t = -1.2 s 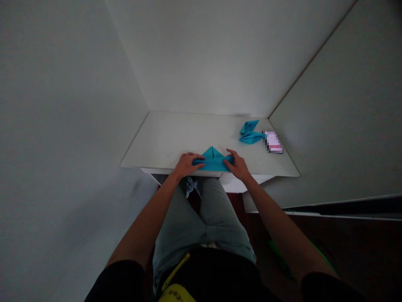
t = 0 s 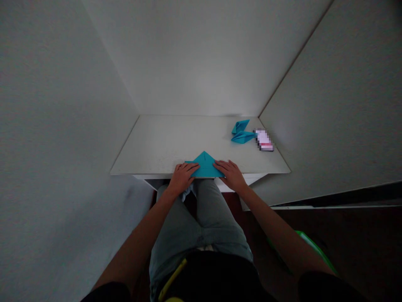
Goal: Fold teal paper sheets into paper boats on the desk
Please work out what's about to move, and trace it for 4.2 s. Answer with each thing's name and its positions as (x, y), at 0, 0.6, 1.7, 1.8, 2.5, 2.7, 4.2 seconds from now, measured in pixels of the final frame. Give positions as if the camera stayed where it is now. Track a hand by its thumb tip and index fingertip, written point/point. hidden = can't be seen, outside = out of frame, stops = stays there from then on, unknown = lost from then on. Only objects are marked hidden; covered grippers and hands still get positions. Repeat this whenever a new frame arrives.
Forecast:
left hand: (193, 177)/(202, 167) (193, 160)/(192, 153) (194, 171)/(197, 168) (195, 170)/(196, 166) (195, 164)/(191, 154) (195, 165)/(191, 156) (194, 164)/(195, 162)
right hand: (219, 175)/(212, 165) (225, 160)/(223, 156) (224, 171)/(218, 167) (223, 170)/(218, 167) (223, 167)/(220, 162) (221, 163)/(221, 153) (223, 165)/(219, 164)

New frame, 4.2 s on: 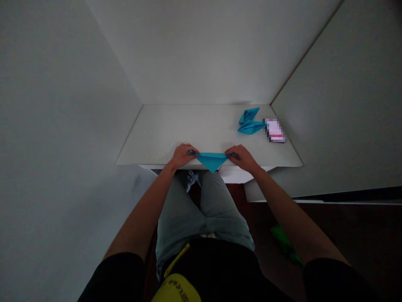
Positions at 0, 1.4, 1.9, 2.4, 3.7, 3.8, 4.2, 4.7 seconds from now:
folded teal paper sheet: (212, 160) (212, 141) (212, 142) (212, 143) (215, 149) (216, 149) (208, 150) (213, 154)
left hand: (198, 155)/(199, 153) (198, 146)/(193, 144) (200, 148)/(196, 145) (201, 148)/(197, 147) (205, 154)/(200, 155) (204, 153)/(201, 154) (204, 154)/(201, 148) (206, 154)/(205, 154)
right hand: (227, 156)/(224, 156) (225, 149)/(225, 144) (226, 147)/(226, 143) (227, 147)/(227, 143) (226, 145)/(228, 144) (225, 145)/(227, 142) (214, 157)/(208, 151) (221, 154)/(220, 153)

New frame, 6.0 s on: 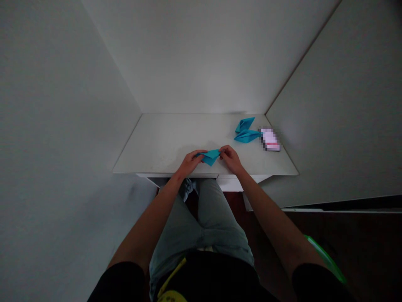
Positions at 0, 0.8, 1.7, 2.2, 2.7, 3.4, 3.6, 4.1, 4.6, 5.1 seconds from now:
folded teal paper sheet: (211, 157) (211, 153) (212, 155) (213, 155) (216, 154) (212, 153) (210, 153) (210, 152) (209, 154) (209, 147)
left hand: (204, 153)/(207, 151) (211, 162)/(210, 150) (214, 165)/(213, 154) (213, 164)/(213, 150) (212, 165)/(213, 152) (207, 159)/(209, 148) (203, 155)/(206, 148) (208, 156)/(202, 148) (205, 150)/(205, 155) (195, 144)/(195, 149)
right hand: (219, 151)/(220, 151) (206, 156)/(208, 150) (208, 157)/(210, 146) (210, 156)/(210, 146) (216, 154)/(215, 143) (214, 155)/(212, 143) (217, 152)/(213, 148) (214, 154)/(215, 146) (214, 152)/(215, 155) (221, 146)/(224, 150)

